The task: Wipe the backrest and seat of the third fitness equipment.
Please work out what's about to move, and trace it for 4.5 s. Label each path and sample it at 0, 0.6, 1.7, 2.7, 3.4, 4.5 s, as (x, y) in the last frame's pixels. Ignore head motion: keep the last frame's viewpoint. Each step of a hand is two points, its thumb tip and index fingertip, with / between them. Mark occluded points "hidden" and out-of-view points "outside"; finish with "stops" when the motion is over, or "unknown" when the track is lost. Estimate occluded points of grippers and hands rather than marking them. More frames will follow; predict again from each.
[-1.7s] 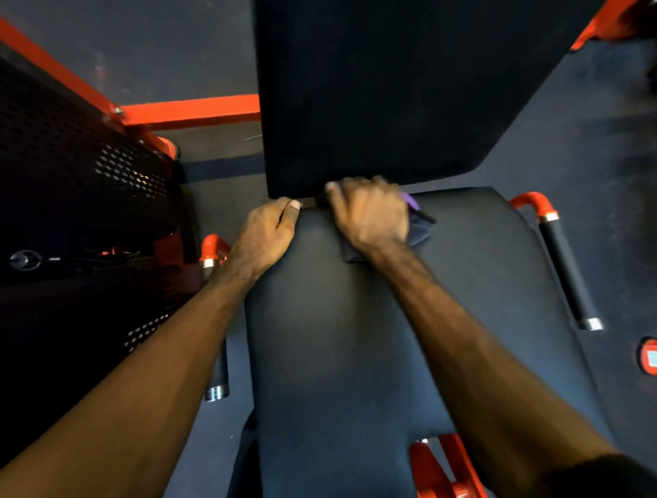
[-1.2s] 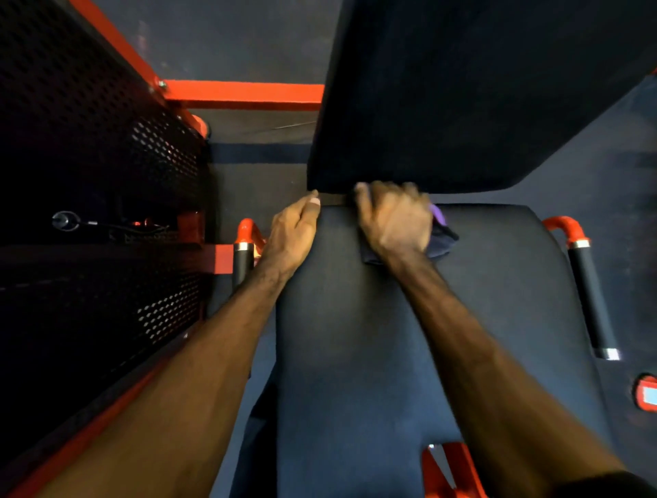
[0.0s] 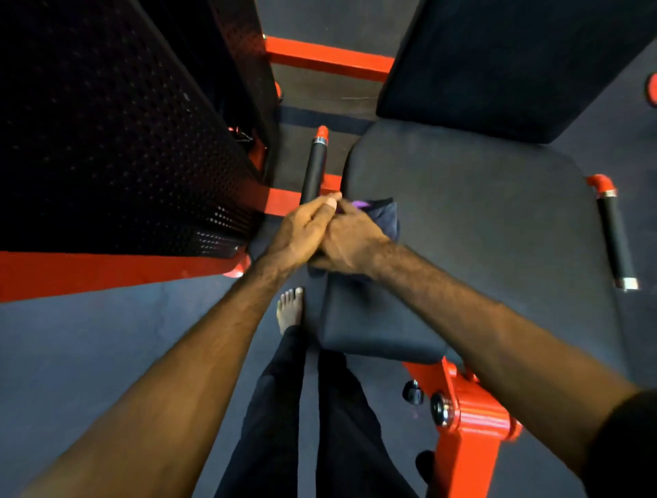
dark blue and purple cleaning cloth: (368, 228) (357, 304) (334, 331) (388, 359) (564, 398) (577, 372)
left hand: (331, 203)/(344, 199) (334, 229)/(338, 233) (400, 318)/(425, 310) (398, 315)/(423, 307) (531, 327)/(553, 330) (601, 328)/(621, 322)
right hand: (323, 263)/(327, 245) (298, 324)/(312, 321) (378, 362)/(373, 347) (416, 366)/(431, 372) (608, 422)/(623, 425) (642, 384)/(604, 369)

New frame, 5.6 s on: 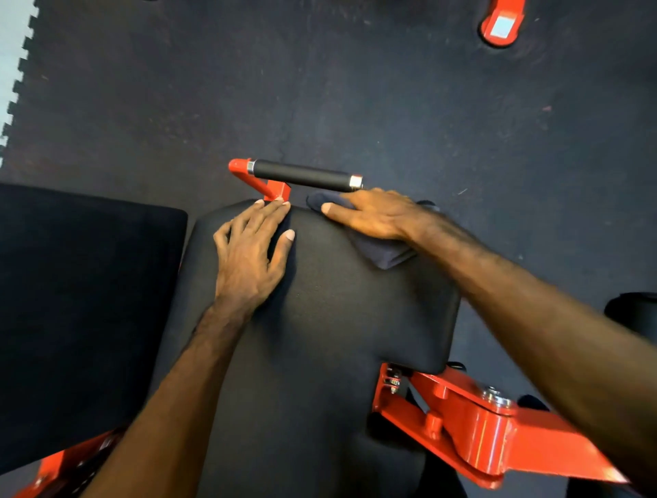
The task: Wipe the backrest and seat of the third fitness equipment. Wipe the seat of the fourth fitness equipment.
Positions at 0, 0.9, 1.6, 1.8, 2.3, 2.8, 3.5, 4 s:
dark blue and purple cleaning cloth: (378, 228) (251, 208) (220, 213) (191, 270) (151, 401) (356, 412) outside hidden
left hand: (286, 232)/(283, 206) (199, 272)/(175, 251) (168, 307)/(155, 288) (156, 361)/(155, 342) (86, 480)/(101, 454) (344, 373)/(313, 369) outside unknown
right hand: (329, 206)/(342, 208) (188, 211)/(213, 209) (171, 255)/(187, 240) (147, 331)/(172, 309) (84, 474)/(104, 454) (342, 414)/(344, 354) outside unknown

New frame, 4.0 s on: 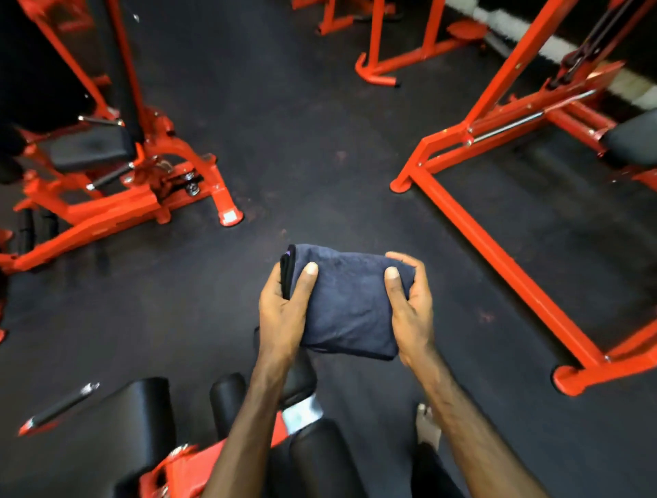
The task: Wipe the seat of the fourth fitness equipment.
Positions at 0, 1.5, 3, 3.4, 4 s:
dark blue and purple cleaning cloth: (347, 301) outside (653, 150) (633, 138) (656, 149)
left hand: (311, 269)/(310, 266) outside (610, 127)/(605, 132) (605, 127)/(602, 133) (612, 127)/(608, 130)
right hand: (390, 272)/(388, 261) outside (646, 153)/(643, 140) (632, 145)/(629, 131) (650, 157)/(643, 140)

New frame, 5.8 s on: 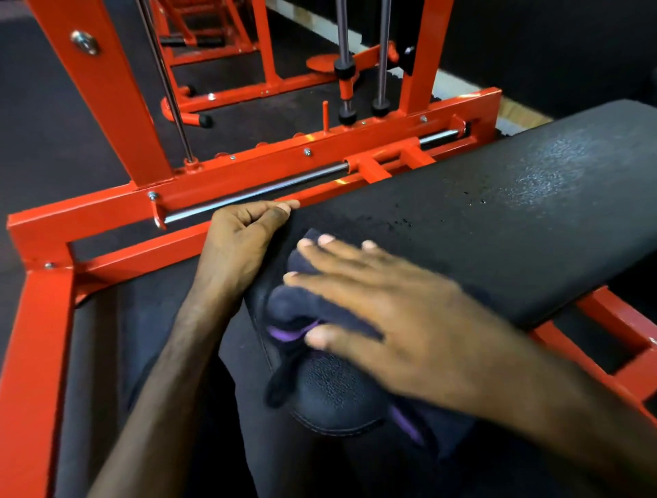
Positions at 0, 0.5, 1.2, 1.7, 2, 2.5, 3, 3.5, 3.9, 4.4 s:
dark blue and purple cleaning cloth: (364, 334) (371, 259) (380, 241) (406, 268) (423, 295) (458, 272) (466, 300) (438, 272) (419, 243) (452, 281)
left hand: (281, 208)/(297, 207) (282, 210)/(301, 209) (284, 207)/(306, 204) (284, 207)/(300, 207) (291, 199)/(305, 204) (325, 194)/(328, 195) (318, 195)/(324, 200) (323, 196)/(318, 213) (319, 195)/(320, 210) (323, 196)/(325, 210)
right hand: (316, 334)/(294, 271) (319, 254)/(318, 204) (320, 213)/(334, 172) (353, 253)/(347, 192) (373, 266)/(362, 205) (415, 254)/(402, 196) (421, 296)/(403, 230) (387, 257)/(375, 199) (379, 238)/(371, 184) (406, 275)/(406, 208)

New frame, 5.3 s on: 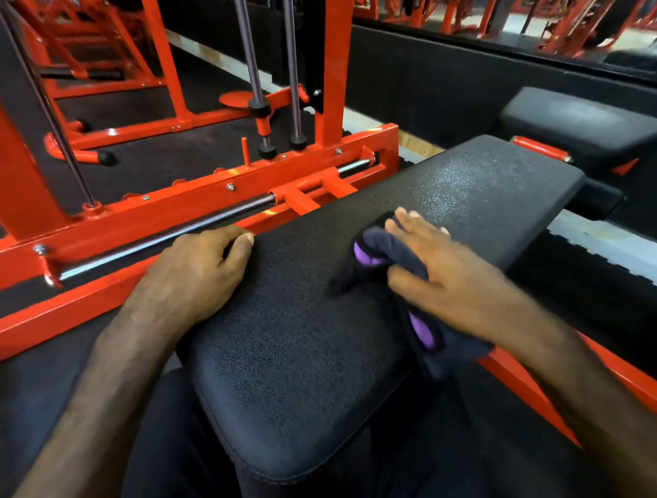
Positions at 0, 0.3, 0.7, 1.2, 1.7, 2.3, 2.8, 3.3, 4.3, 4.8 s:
dark blue and purple cleaning cloth: (423, 293) (432, 306) (439, 289) (436, 261) (373, 233) (363, 212) (389, 205) (418, 245) (473, 260) (445, 218)
left hand: (251, 233)/(256, 241) (262, 246)/(271, 229) (298, 235)/(300, 212) (301, 236)/(304, 210) (302, 239)/(303, 228) (300, 236)/(302, 209) (299, 236)/(301, 210) (299, 240)/(302, 213) (340, 225)/(337, 194) (345, 224)/(337, 193)
right hand: (386, 266)/(388, 217) (404, 298)/(396, 242) (413, 280)/(413, 228) (393, 233)/(401, 197) (331, 212)/(338, 197) (329, 195)/(345, 198) (367, 199)/(374, 194) (395, 229)/(396, 192) (450, 228)/(463, 194) (426, 202)/(434, 186)

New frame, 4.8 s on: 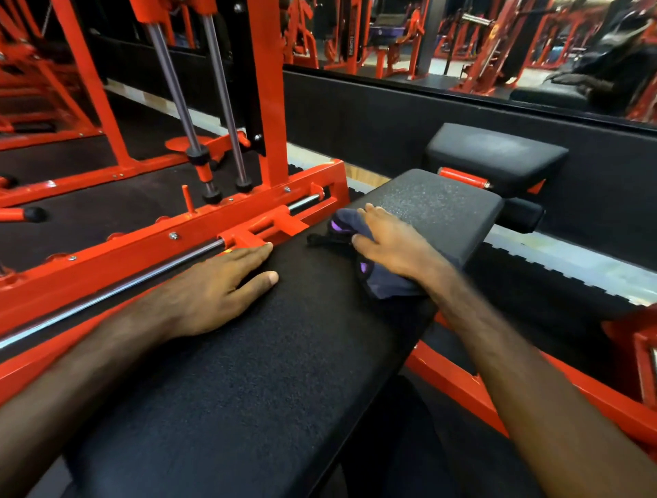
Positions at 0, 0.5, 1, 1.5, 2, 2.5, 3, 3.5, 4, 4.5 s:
dark blue and purple cleaning cloth: (382, 255) (364, 256) (374, 272) (406, 296) (411, 268) (418, 250) (416, 262) (385, 248) (378, 241) (396, 243)
left hand: (273, 278)/(271, 241) (271, 276)/(272, 242) (272, 277)/(272, 241) (275, 276)/(270, 242) (274, 279)/(271, 245) (310, 249)/(302, 224) stops
right hand: (361, 242)/(368, 225) (334, 246)/(333, 217) (349, 263)/(347, 230) (367, 276)/(379, 236) (388, 247)/(395, 230) (406, 234)/(413, 224) (392, 247)/(393, 225) (365, 237)/(366, 214) (354, 228)/(358, 207) (376, 229)/(380, 216)

